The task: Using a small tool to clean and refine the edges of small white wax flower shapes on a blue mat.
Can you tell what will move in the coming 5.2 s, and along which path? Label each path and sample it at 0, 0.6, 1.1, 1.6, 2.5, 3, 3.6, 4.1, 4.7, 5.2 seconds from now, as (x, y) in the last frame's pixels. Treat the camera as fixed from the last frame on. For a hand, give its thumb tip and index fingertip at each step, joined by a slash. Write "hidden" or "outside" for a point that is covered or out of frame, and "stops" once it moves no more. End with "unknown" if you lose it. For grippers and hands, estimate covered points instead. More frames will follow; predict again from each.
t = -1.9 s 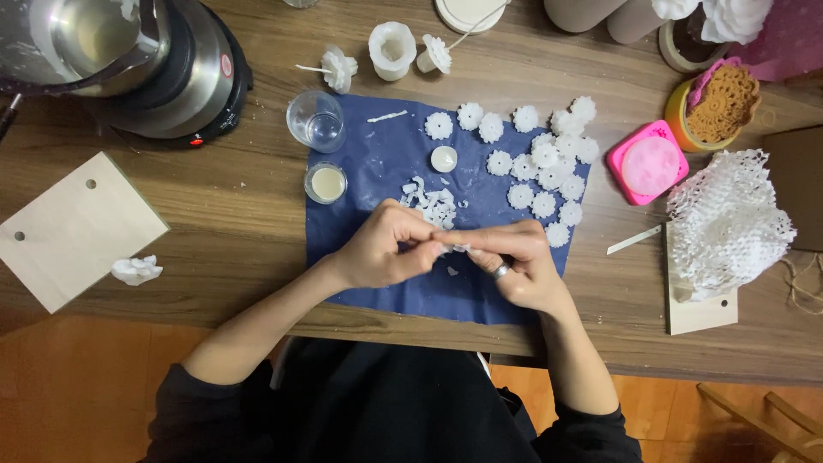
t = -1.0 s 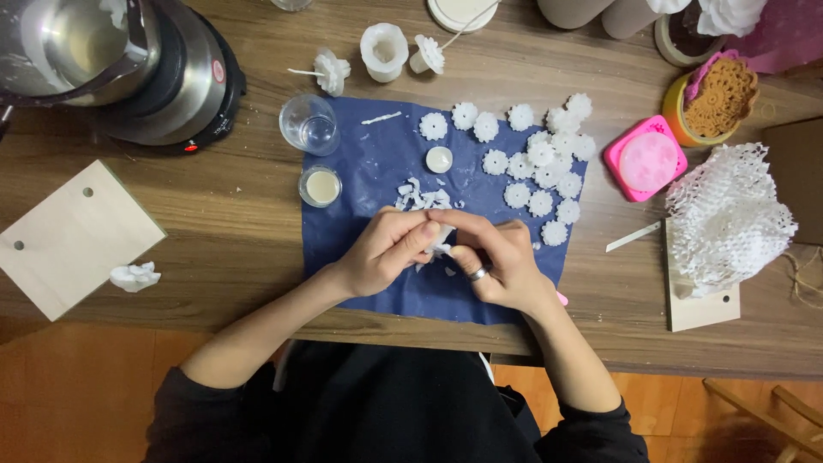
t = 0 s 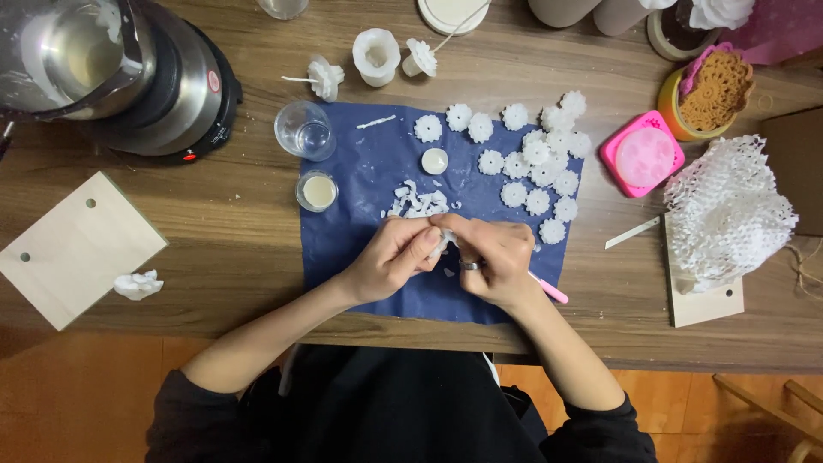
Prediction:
small white wax flower: (441, 242) (446, 236) (423, 215) (432, 237) (437, 248) (440, 251) (435, 251) (438, 255) stops
left hand: (441, 226)/(422, 270) (443, 223)/(424, 266) (420, 200)/(414, 248) (433, 222)/(418, 265) (435, 232)/(422, 276) (437, 234)/(421, 279) (434, 234)/(422, 275) (435, 240)/(435, 279) (443, 237)/(421, 280) (443, 239)/(423, 279)
right hand: (461, 233)/(435, 223) (462, 227)/(436, 223) (454, 238)/(443, 192) (444, 254)/(428, 214) (449, 258)/(429, 225) (461, 251)/(435, 229) (450, 259)/(430, 224) (454, 261)/(431, 232) (457, 259)/(431, 220) (461, 259)/(428, 233)

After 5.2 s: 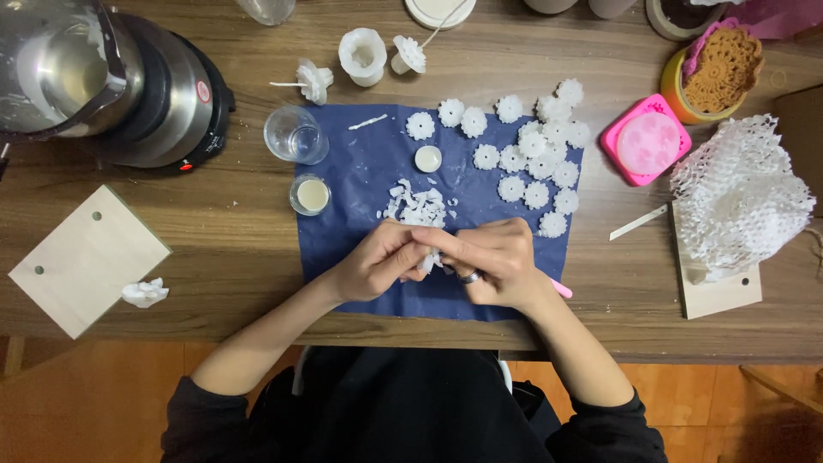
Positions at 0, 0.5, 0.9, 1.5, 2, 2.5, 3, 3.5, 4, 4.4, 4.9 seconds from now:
small white wax flower: (431, 257) (431, 258) (435, 260) (426, 251) (423, 250) (433, 247) (435, 246) (421, 230) (424, 245) (428, 246) (436, 233)
left hand: (432, 238)/(415, 279) (434, 243)/(416, 286) (436, 250)/(412, 286) (424, 235)/(416, 283) (419, 230)/(436, 260) (426, 234)/(435, 264) (432, 233)/(429, 269) (419, 217)/(419, 256) (418, 227)/(428, 255) (424, 230)/(435, 257) (429, 233)/(424, 264)
right hand: (451, 258)/(417, 233) (461, 254)/(422, 233) (455, 247)/(421, 242) (452, 261)/(423, 228) (444, 254)/(421, 222) (459, 246)/(426, 222) (459, 240)/(424, 227) (446, 249)/(425, 212) (439, 251)/(413, 216) (439, 251)/(417, 220) (468, 242)/(440, 208)

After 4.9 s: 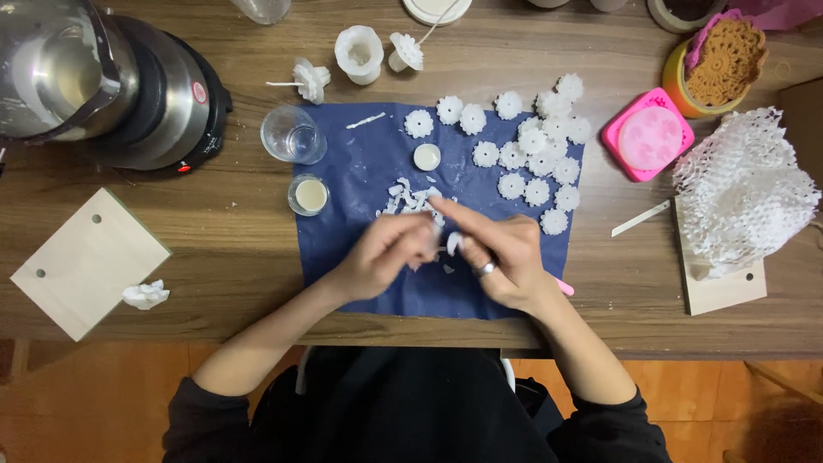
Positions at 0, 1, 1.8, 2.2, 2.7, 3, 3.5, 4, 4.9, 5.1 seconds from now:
small white wax flower: (435, 231) (430, 253) (428, 242) (432, 252) (429, 254) (436, 254) (426, 243) (430, 257) (436, 258) (437, 259)
left hand: (428, 231)/(423, 262) (424, 235)/(434, 260) (422, 235)/(420, 267) (426, 235)/(420, 263) (423, 236)/(418, 264) (426, 241)/(427, 273) (421, 232)/(420, 267) (425, 241)/(437, 266) (427, 249)/(454, 259) (430, 252)/(450, 267)
right hand: (467, 240)/(439, 207) (441, 254)/(415, 229) (436, 256)/(411, 212) (445, 254)/(417, 227) (442, 256)/(414, 226) (451, 255)/(420, 235) (441, 258)/(417, 214) (446, 259)/(420, 235) (455, 249)/(424, 241) (453, 250)/(425, 244)

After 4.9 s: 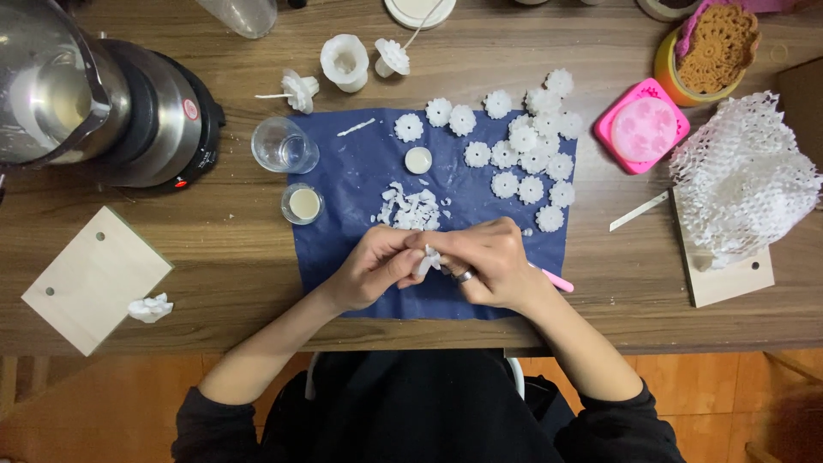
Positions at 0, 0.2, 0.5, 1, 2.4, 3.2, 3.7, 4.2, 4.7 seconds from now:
small white wax flower: (427, 260) (428, 261) (427, 263) (420, 262) (426, 259) (429, 258) (430, 259) (414, 240) (418, 252)
left hand: (419, 252)/(446, 260) (422, 254)/(443, 268) (424, 254)/(423, 282) (420, 249)/(423, 273) (416, 247)/(439, 260) (426, 253)/(422, 279) (431, 257)/(420, 281) (406, 240)/(417, 261) (408, 242)/(413, 271)
right hand: (444, 250)/(413, 244) (442, 252)/(414, 247) (444, 251)/(416, 252) (451, 248)/(419, 245) (438, 252)/(414, 243) (446, 244)/(418, 245) (444, 245)/(417, 249) (432, 260)/(409, 213) (432, 261)/(401, 227)

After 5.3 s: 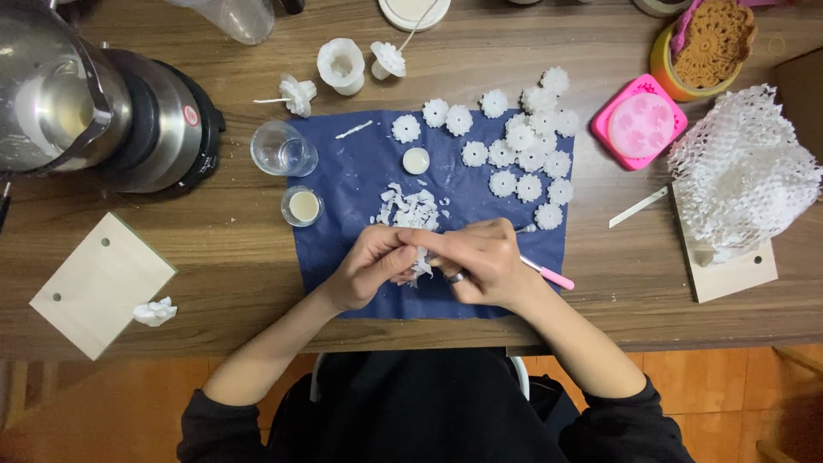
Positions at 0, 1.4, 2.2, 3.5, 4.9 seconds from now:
left hand: (411, 247)/(420, 268) (418, 255)/(441, 262) (422, 242)/(411, 265) (415, 249)/(409, 280) (389, 435)/(379, 424)
right hand: (432, 258)/(406, 239) (442, 246)/(409, 247) (436, 243)/(405, 237) (437, 259)/(403, 236) (447, 256)/(421, 232)

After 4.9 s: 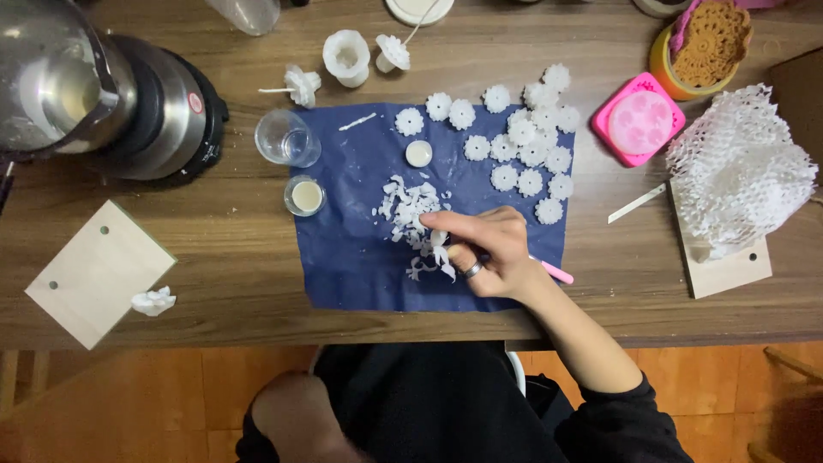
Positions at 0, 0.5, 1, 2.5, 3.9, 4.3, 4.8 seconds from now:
small white wax flower: (437, 240) (434, 241) (434, 243) (405, 191) (418, 206) stops
thin metal carving tool: hidden (481, 235) hidden (502, 208) (482, 221) stops
right hand: (454, 245)/(427, 221) (453, 250)/(423, 220) (455, 251)/(422, 222) (430, 214)/(458, 223) (441, 216)/(429, 199) (439, 211)/(432, 209) (436, 214)/(433, 202)

